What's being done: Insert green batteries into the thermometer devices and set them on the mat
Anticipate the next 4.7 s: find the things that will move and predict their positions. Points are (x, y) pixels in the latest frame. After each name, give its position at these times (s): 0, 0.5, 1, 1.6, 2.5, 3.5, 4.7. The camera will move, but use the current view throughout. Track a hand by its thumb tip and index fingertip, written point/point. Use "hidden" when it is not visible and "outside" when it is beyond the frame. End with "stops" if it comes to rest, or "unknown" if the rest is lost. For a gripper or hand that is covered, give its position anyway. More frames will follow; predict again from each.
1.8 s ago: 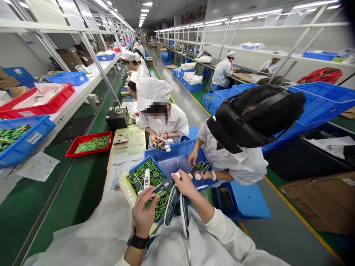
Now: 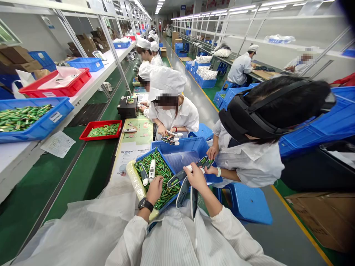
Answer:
bunch of grey-and-white thermometers: (184, 185) (180, 188) (176, 191) (172, 194) (177, 189) (172, 183) (173, 184)
left hand: (161, 180)/(164, 179) (169, 183)/(170, 179) (165, 185)/(167, 182) (153, 188)/(154, 186) (151, 191)/(149, 183) (165, 197)/(167, 192) (157, 198)/(158, 197)
right hand: (185, 167)/(189, 171) (178, 169)/(183, 171) (174, 171)/(179, 175) (168, 174)/(174, 176) (174, 168)/(179, 170) (173, 162)/(177, 167) (173, 168)/(177, 170)

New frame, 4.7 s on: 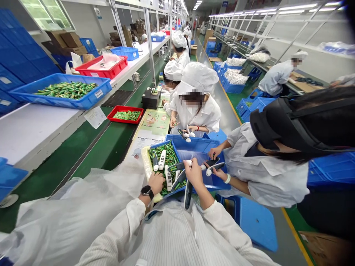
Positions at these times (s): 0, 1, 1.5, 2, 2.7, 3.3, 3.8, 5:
bunch of grey-and-white thermometers: (183, 176) (183, 179) (182, 180) (183, 181) (182, 180) (188, 180) (186, 175) (166, 171)
left hand: (164, 184)/(165, 185) (177, 189)/(178, 191) (180, 190)/(181, 190) (182, 192)/(176, 191) (182, 187)/(180, 189) (160, 183)/(161, 180) (161, 182)/(161, 183) (175, 188)/(176, 185)
right hand: (185, 161)/(189, 164) (186, 162)/(190, 166) (183, 164)/(187, 168) (184, 165)/(188, 167) (182, 164)/(186, 165) (182, 162)/(187, 160) (175, 154)/(180, 151) (158, 150)/(164, 148)

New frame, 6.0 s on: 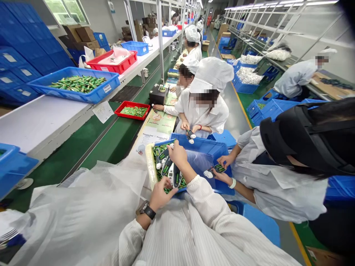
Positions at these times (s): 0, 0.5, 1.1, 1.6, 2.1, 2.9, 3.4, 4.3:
bunch of grey-and-white thermometers: (172, 171) (179, 174) (180, 180) (178, 182) (177, 180) (169, 180) (173, 181) (180, 186)
left hand: (175, 189)/(171, 184) (165, 178)/(165, 179) (164, 180)/(166, 178) (167, 181)/(167, 181) (160, 188)/(162, 186) (177, 198)/(178, 196) (177, 193)/(178, 190) (165, 198)/(165, 197)
right hand: (169, 147)/(174, 146) (180, 154)/(184, 155) (180, 161)/(184, 161) (178, 163)/(182, 164) (176, 161)/(181, 161) (169, 161)/(174, 160) (171, 161)/(176, 161) (174, 169)/(179, 168)

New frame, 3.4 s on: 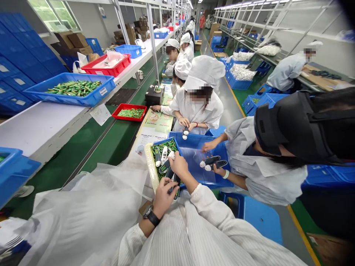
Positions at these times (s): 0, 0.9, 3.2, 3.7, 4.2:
bunch of grey-and-white thermometers: (172, 176) (180, 180) (138, 147) (142, 143) (144, 142)
left hand: (177, 187)/(179, 184) (166, 193)/(166, 191) (137, 156)/(138, 153) (139, 152)/(141, 148) (140, 151)/(141, 142)
right hand: (169, 157)/(175, 156) (173, 164)/(177, 162) (135, 144)/(134, 143) (137, 135)/(136, 133) (147, 140)/(146, 132)

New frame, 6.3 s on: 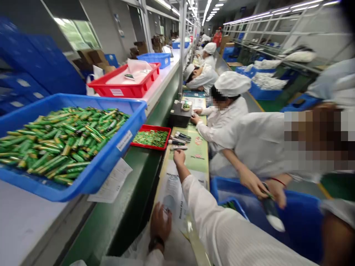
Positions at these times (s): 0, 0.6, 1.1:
left hand: (169, 213)/(165, 204) (176, 232)/(177, 218) (228, 260)/(240, 260)
right hand: (175, 149)/(175, 149) outside outside/(239, 262)

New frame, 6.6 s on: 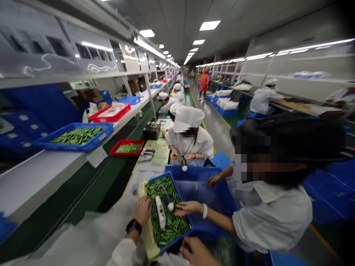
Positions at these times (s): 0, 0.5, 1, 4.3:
white thermometer with display: (160, 211) (160, 209) (148, 208) (140, 170)
left hand: (150, 206)/(153, 205) (163, 217)/(159, 215) (149, 209)/(149, 209) (122, 203)/(122, 206)

